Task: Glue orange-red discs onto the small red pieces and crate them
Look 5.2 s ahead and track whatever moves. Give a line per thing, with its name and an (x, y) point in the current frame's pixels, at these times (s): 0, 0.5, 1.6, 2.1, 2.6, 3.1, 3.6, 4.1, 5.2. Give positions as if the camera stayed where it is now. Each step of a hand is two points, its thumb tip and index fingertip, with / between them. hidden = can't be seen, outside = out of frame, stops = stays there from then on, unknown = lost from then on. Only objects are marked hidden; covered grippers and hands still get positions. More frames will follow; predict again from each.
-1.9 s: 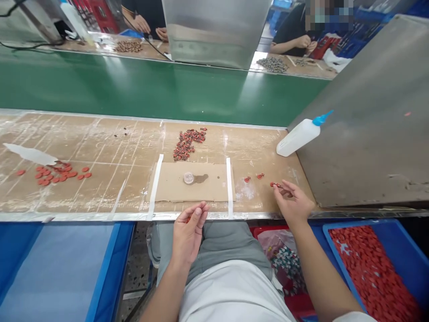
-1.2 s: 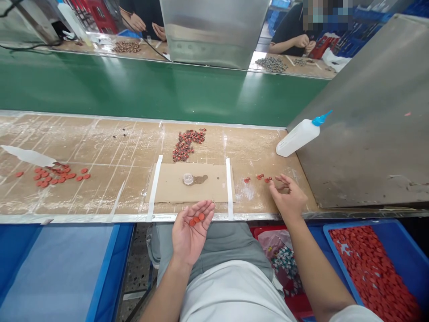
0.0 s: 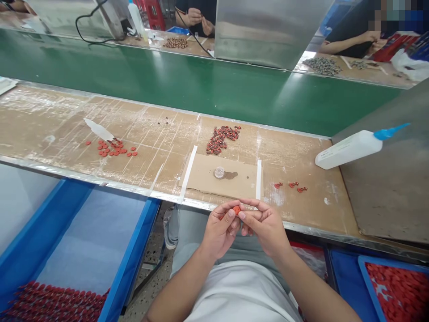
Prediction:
orange-red disc: (237, 210) (207, 204) (195, 203) (197, 201) (199, 202) (197, 202) (196, 202) (194, 197) (215, 205)
small red piece: hidden hidden (230, 156) (234, 151) (231, 161) (221, 168) (221, 169) (223, 163) (227, 202)
left hand: (234, 210)/(237, 203) (204, 205)/(206, 200) (192, 204)/(194, 198) (195, 205)/(196, 198) (197, 205)/(198, 197) (195, 205)/(196, 198) (195, 205)/(195, 198) (193, 199)/(196, 194) (212, 207)/(217, 200)
right hand: (240, 215)/(239, 202) (233, 160)/(234, 157) (233, 156)/(230, 159) (231, 155)/(230, 153) (232, 164)/(232, 158) (222, 172)/(218, 167) (220, 173)/(218, 169) (225, 165)/(227, 159) (229, 207)/(232, 197)

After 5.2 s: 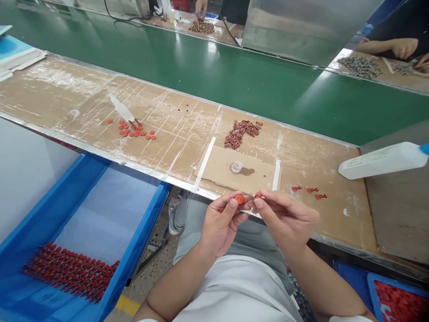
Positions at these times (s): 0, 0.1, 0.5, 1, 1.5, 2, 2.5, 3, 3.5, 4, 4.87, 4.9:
orange-red disc: (239, 199) (240, 199) (239, 200) (238, 200) (238, 200) (244, 204) (251, 204) (250, 202) (250, 200) (255, 200) (323, 208) (327, 209)
small red piece: (256, 197) (254, 197) (250, 199) (246, 200) (246, 200) (255, 206) (260, 205) (259, 203) (259, 202) (265, 201) (333, 209) (337, 211)
left hand: (236, 200)/(240, 193) (236, 200)/(241, 194) (236, 200)/(240, 195) (235, 200)/(239, 195) (236, 201)/(238, 195) (244, 205)/(246, 198) (251, 206)/(250, 198) (249, 204)/(246, 201) (253, 208)/(249, 201) (258, 208)/(254, 204) (238, 190)/(241, 186) (236, 189)/(239, 186)
right hand: (256, 202)/(263, 192) (254, 204)/(262, 194) (250, 207)/(255, 199) (249, 207)/(250, 202) (248, 207)/(250, 202) (253, 208)/(258, 204) (259, 208)/(266, 203) (258, 207)/(264, 202) (256, 204)/(264, 200) (260, 204)/(267, 199) (326, 212)/(339, 207) (331, 213)/(344, 208)

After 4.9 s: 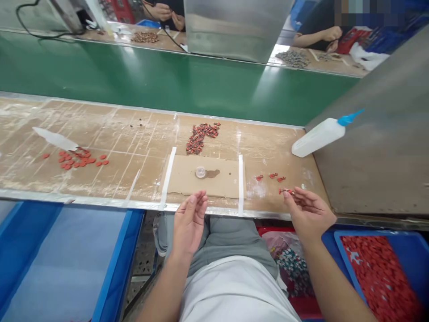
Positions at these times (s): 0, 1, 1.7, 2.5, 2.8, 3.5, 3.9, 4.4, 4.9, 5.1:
small red piece: (288, 191) (288, 183) stops
orange-red disc: hidden (214, 207) (213, 206) (177, 206) (175, 204) (178, 206) stops
small red piece: hidden hidden hidden (211, 137) (214, 137) (209, 153) (211, 157) (200, 168) stops
left hand: (195, 197)/(198, 192) (204, 190)/(225, 185) (210, 205)/(214, 198) (175, 208)/(175, 203) (173, 207)/(174, 203) (175, 208)/(177, 204) (177, 208)/(178, 204) stops

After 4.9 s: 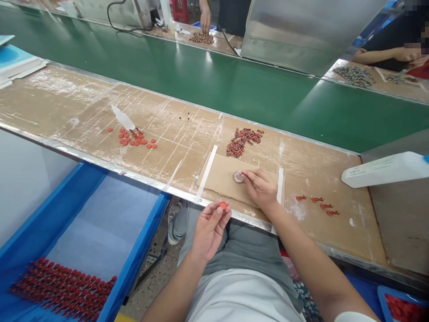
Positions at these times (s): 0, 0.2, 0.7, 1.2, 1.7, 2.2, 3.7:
orange-red disc: (223, 206) (223, 205) (234, 200) (237, 207) (235, 207) (234, 208) (249, 211)
small red piece: (245, 174) (245, 173) (251, 198) (251, 202) (244, 206) (242, 208) (258, 212)
left hand: (221, 209)/(221, 203) (222, 207)/(222, 201) (232, 203)/(233, 195) (234, 209)/(235, 200) (232, 209)/(233, 201) (232, 210)/(232, 201) (249, 219)/(246, 214)
right hand: (245, 179)/(241, 172) (245, 178)/(242, 171) (251, 205)/(256, 195) (251, 210)/(256, 200) (247, 214)/(250, 207) (244, 214)/(246, 207) (253, 215)/(260, 209)

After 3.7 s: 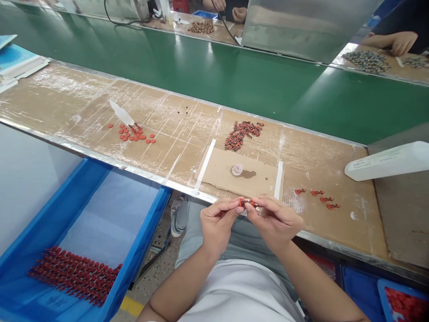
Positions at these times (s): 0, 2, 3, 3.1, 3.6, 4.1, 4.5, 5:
orange-red disc: (241, 202) (340, 216) stops
small red piece: (251, 203) (347, 216) stops
orange-red disc: hidden (249, 211) (223, 207) (220, 206) (210, 205) (216, 208) stops
small red piece: hidden hidden hidden hidden (251, 135) (254, 150) (255, 163) (244, 166)
left hand: (241, 210)/(239, 205) (242, 190)/(264, 190) (221, 206)/(223, 199) (216, 206)/(219, 200) (208, 208)/(210, 200) (214, 211)/(215, 203) stops

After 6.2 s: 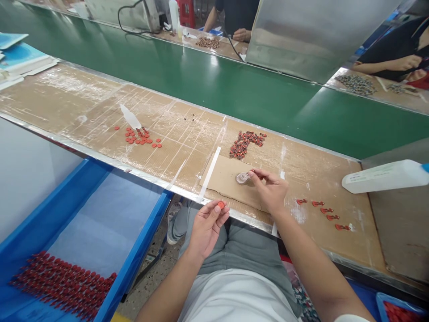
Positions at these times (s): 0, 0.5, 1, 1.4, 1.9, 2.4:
orange-red disc: (221, 205) (243, 204) (249, 211) stops
small red piece: (251, 172) (266, 192) (262, 211) stops
left hand: (219, 207)/(220, 201) (240, 206)/(240, 198) (245, 213)/(247, 204) (247, 213)/(247, 205) (247, 215)/(245, 206) (249, 217)/(246, 207)
right hand: (252, 174)/(252, 170) (268, 195)/(266, 191) (260, 219)/(268, 210) (259, 219)/(269, 213) stops

